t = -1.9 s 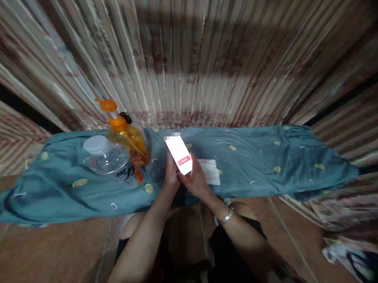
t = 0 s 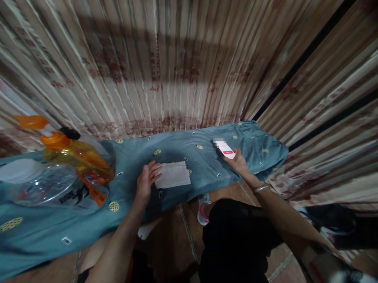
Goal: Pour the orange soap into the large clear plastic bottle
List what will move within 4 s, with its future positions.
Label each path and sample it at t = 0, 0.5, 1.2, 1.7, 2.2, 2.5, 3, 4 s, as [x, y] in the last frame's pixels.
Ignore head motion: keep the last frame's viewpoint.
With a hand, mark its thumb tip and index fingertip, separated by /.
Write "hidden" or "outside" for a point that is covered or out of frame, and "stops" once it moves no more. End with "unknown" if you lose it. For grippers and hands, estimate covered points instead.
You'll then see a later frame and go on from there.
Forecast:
smartphone: [224, 149] [239, 148] [255, 147] stops
left hand: [146, 163]/[154, 163] [147, 162]/[153, 163] [147, 163]/[151, 164] [157, 167]/[158, 167] [159, 178]/[159, 180] [152, 184]/[153, 182] [159, 182]/[156, 171] [162, 185]/[161, 174]

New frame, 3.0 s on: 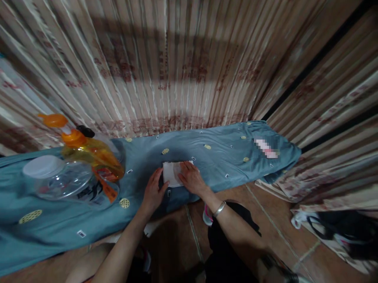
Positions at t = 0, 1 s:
right hand: [179, 174]/[178, 164] [170, 181]/[169, 168]

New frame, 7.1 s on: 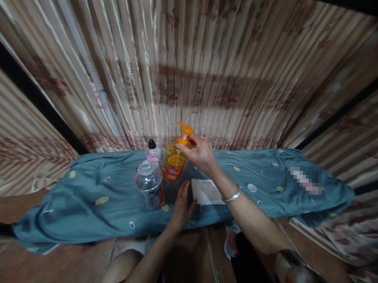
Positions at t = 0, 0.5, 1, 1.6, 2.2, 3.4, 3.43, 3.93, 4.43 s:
orange soap bottle: [175, 160] [201, 175] [207, 187] [205, 185] [209, 185] [206, 184] [207, 183] [207, 185] [205, 187]
orange pump dispenser with tube: [184, 138] [216, 148] [215, 151] [223, 153] [227, 154] [222, 157] [222, 156] [226, 159] [254, 154]
left hand: [193, 198]/[189, 182] [206, 193]/[185, 171] [218, 205]/[209, 191] [215, 201]/[203, 187] [218, 202]/[206, 187] [213, 204]/[202, 187] [212, 205]/[202, 187] [211, 204]/[200, 189] [205, 207]/[196, 191]
right hand: [178, 145]/[181, 143] [209, 155]/[210, 154] [213, 158]/[206, 158] [218, 162]/[215, 157] [216, 161]/[219, 158] [220, 164]/[214, 160] [220, 164]/[213, 159] [215, 166]/[215, 163] [246, 159]/[243, 152]

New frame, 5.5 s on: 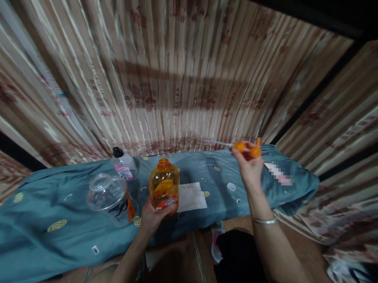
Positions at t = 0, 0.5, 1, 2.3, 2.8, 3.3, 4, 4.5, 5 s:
large clear plastic bottle: [112, 199] [112, 199] [112, 199] [112, 199] [112, 199] [113, 196] [137, 200] [143, 199] [146, 206]
orange soap bottle: [165, 187] [168, 186] [175, 194] [193, 186] [201, 178] [199, 176] [189, 180] [188, 186] [188, 186]
orange pump dispenser with tube: [242, 147] [213, 164] stops
left hand: [173, 203]/[162, 193] [174, 204]/[163, 192] [183, 212]/[168, 192] unknown
right hand: [232, 148]/[238, 143] [213, 170]/[208, 163] [190, 189]/[190, 171] [190, 194]/[188, 186] [196, 185]/[197, 178] [192, 185]/[199, 178] [184, 192]/[191, 180] [189, 197]/[210, 166] [129, 230]/[152, 175]

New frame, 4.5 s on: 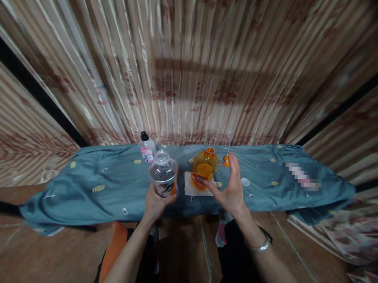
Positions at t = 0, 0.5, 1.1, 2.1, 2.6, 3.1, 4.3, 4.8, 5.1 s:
left hand: [175, 193]/[161, 183] [178, 201]/[168, 185] [152, 178]/[162, 177] unknown
right hand: [203, 180]/[226, 154] [154, 195]/[172, 156] [148, 178]/[172, 145] [195, 176]/[201, 165] [198, 177]/[204, 162] [200, 176]/[206, 161] [198, 181]/[202, 167] [194, 182]/[201, 165] [195, 178]/[199, 164]

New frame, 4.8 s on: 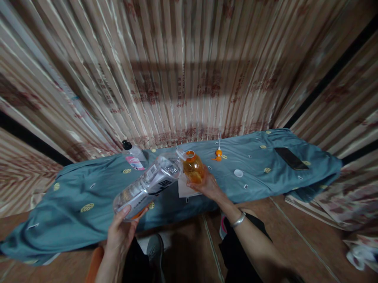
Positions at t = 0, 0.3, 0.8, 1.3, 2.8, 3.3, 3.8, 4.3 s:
large clear plastic bottle: [149, 183] [148, 180] [146, 175] [145, 175] [140, 180] [142, 172] [144, 168] [143, 173]
orange soap bottle: [194, 169] [192, 167] [191, 163] stops
right hand: [188, 183]/[192, 166] [188, 179]/[191, 164] [188, 176]/[190, 162] [187, 177]/[191, 163] [188, 180]/[192, 163] [186, 175]/[191, 158] stops

